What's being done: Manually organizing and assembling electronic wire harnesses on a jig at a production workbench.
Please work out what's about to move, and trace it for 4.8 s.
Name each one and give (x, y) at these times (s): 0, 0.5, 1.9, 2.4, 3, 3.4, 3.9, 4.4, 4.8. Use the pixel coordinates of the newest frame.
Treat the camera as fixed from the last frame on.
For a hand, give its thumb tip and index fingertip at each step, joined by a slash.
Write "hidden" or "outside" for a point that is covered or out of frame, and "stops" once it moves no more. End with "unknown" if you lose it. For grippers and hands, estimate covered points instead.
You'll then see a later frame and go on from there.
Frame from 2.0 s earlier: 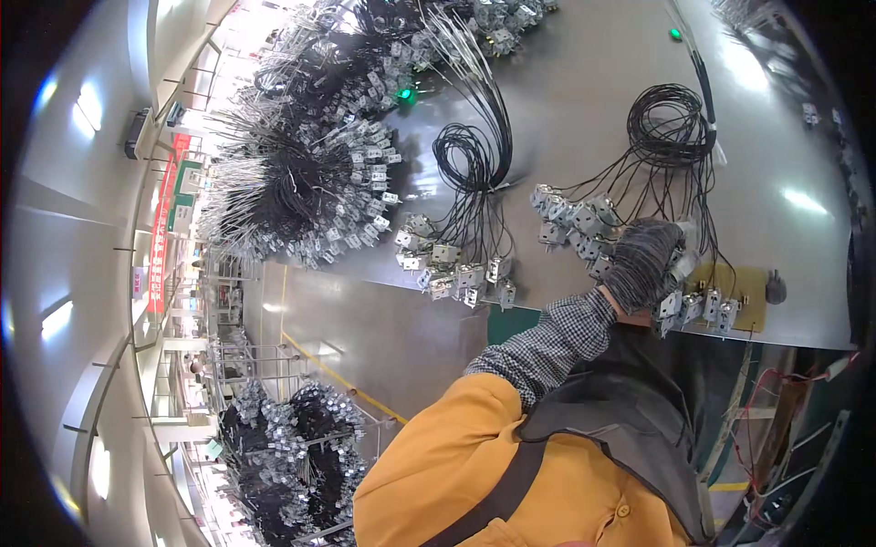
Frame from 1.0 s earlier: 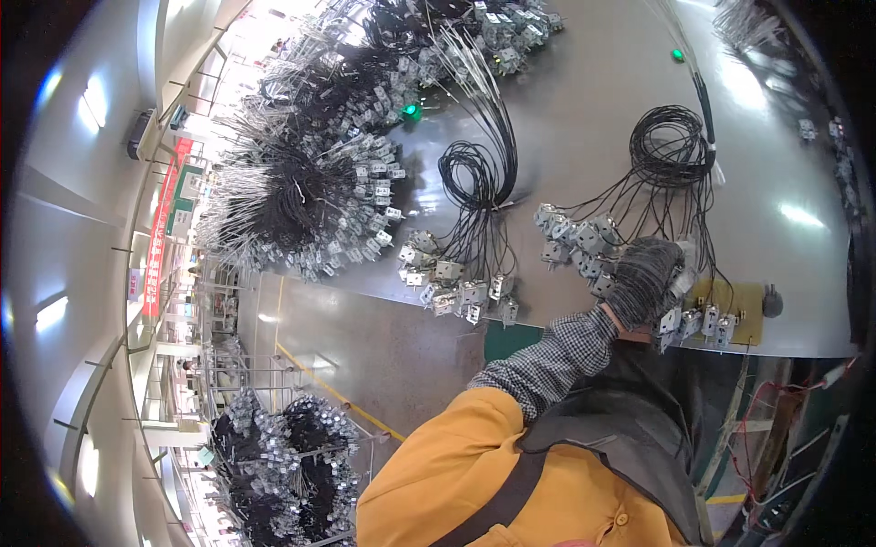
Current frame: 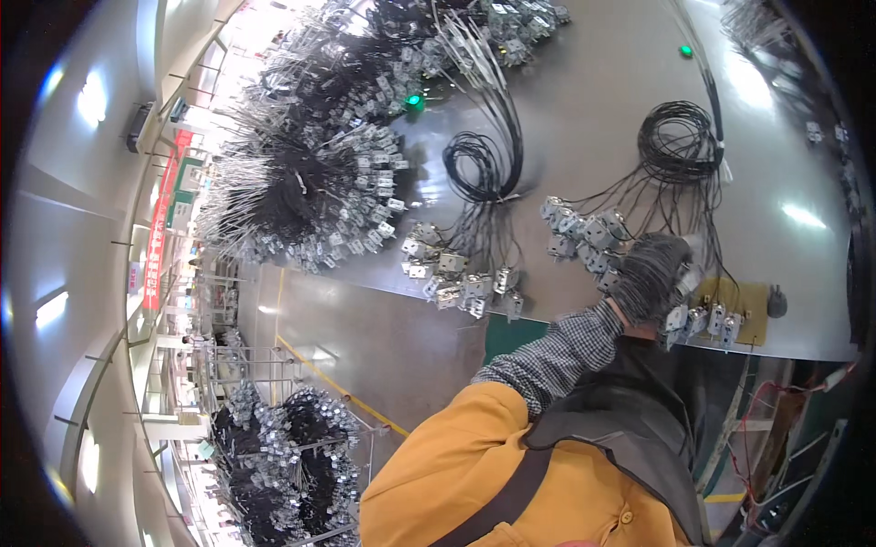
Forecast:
coiled black wire bundle with metal switch blocks: (671, 198) (653, 198) (662, 198) (658, 199) (655, 196) (652, 194) (657, 194) stops
thin metal screwdriver: hidden hidden (746, 297) (728, 319) (728, 319) (728, 318) (729, 318) (726, 314) (733, 317)
left hand: (689, 276)/(681, 252) (628, 228)/(620, 205) (708, 308)/(708, 284) (711, 332)/(715, 292) (712, 333)/(720, 290) (714, 331)/(721, 290) (708, 337)/(716, 282) (686, 328)/(696, 284) (711, 323)/(717, 284)

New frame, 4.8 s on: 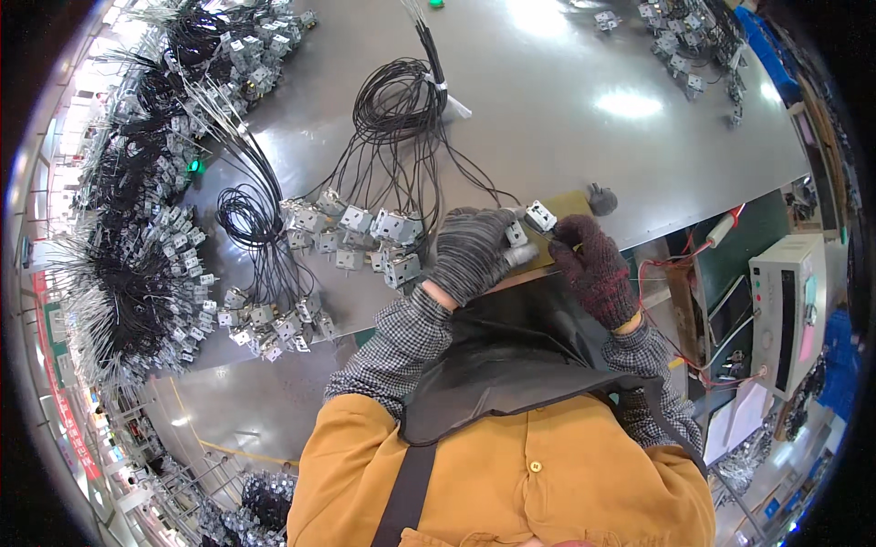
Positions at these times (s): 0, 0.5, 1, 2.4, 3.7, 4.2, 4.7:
thin metal screwdriver: (550, 238) hidden hidden (529, 225) hidden hidden (554, 223)
left hand: (529, 253)/(519, 213) (538, 260)/(529, 218) (542, 260)/(533, 217) (521, 256)/(513, 213) (532, 265)/(522, 223) (439, 225)/(432, 179) (521, 248)/(508, 216)
right hand: (559, 245)/(562, 231) (563, 258)/(560, 249) (563, 256)/(563, 245) (541, 235)/(534, 215) (564, 257)/(557, 243) (546, 271)/(538, 255) (568, 239)/(564, 221)

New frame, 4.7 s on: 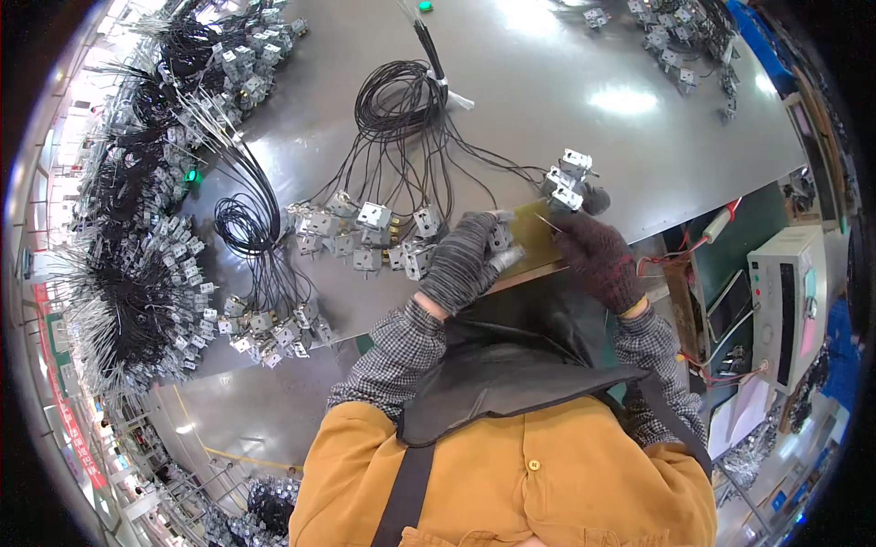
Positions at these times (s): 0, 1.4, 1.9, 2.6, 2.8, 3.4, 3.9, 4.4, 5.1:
thin metal screwdriver: (549, 223) hidden hidden (537, 231) (533, 234) (523, 242) (514, 249) (512, 256) (547, 232)
left hand: (515, 250)/(501, 218) (529, 269)/(513, 220) (493, 287)/(482, 243) (533, 256)/(506, 227) (526, 258)/(511, 222) (530, 255)/(518, 223) (493, 213)/(464, 167) (480, 205)/(461, 181) (440, 251)/(441, 220)
right hand: (563, 239)/(559, 221) (551, 260)/(544, 242) (519, 282)/(510, 263) (553, 246)/(546, 228) (551, 258)/(545, 239) (555, 252)/(550, 239) (536, 268)/(528, 252) (535, 271)/(527, 252) (562, 248)/(559, 232)

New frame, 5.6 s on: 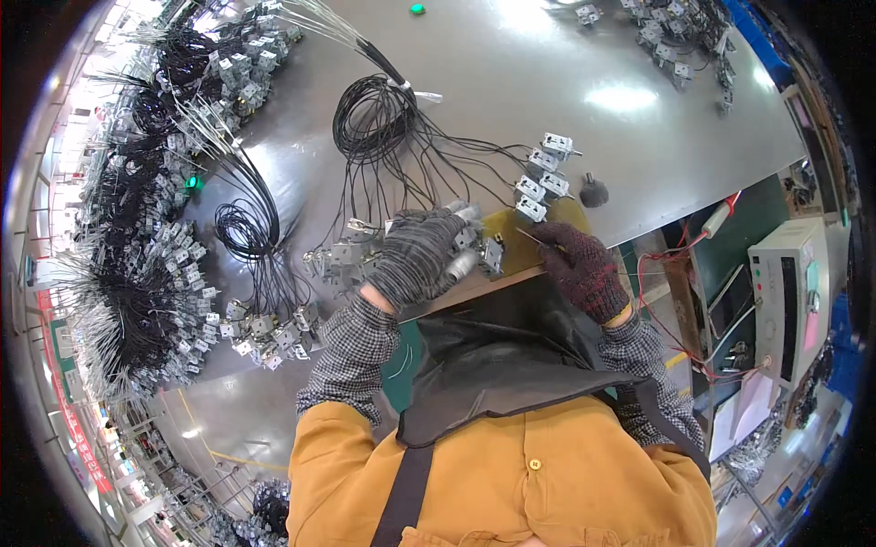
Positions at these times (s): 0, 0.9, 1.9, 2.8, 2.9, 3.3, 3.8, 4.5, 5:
thin metal screwdriver: (530, 237) (548, 208) hidden hidden hidden hidden (531, 225) hidden hidden
left hand: (467, 259)/(473, 211) (508, 237)/(488, 209) (525, 261)/(505, 223) (526, 258)/(507, 218) (526, 260)/(503, 209) (501, 287)/(492, 233) (510, 260)/(509, 226) (515, 258)/(507, 224) (517, 257)/(508, 229)
right hand: (546, 251)/(540, 231) (563, 223)/(561, 211) (544, 257)/(539, 237) (545, 253)/(539, 237) (552, 253)/(545, 238) (530, 264)/(525, 253) (549, 238)/(545, 222) (548, 258)/(540, 238) (548, 253)/(541, 239)

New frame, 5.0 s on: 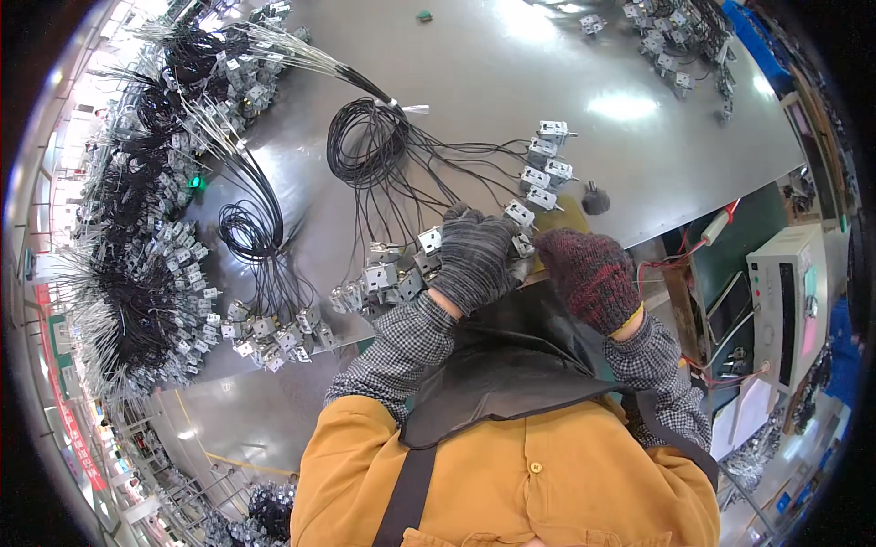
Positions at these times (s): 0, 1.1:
left hand: (521, 263)/(512, 236) (498, 227)/(474, 203)
right hand: (552, 259)/(545, 245) (512, 293)/(503, 278)

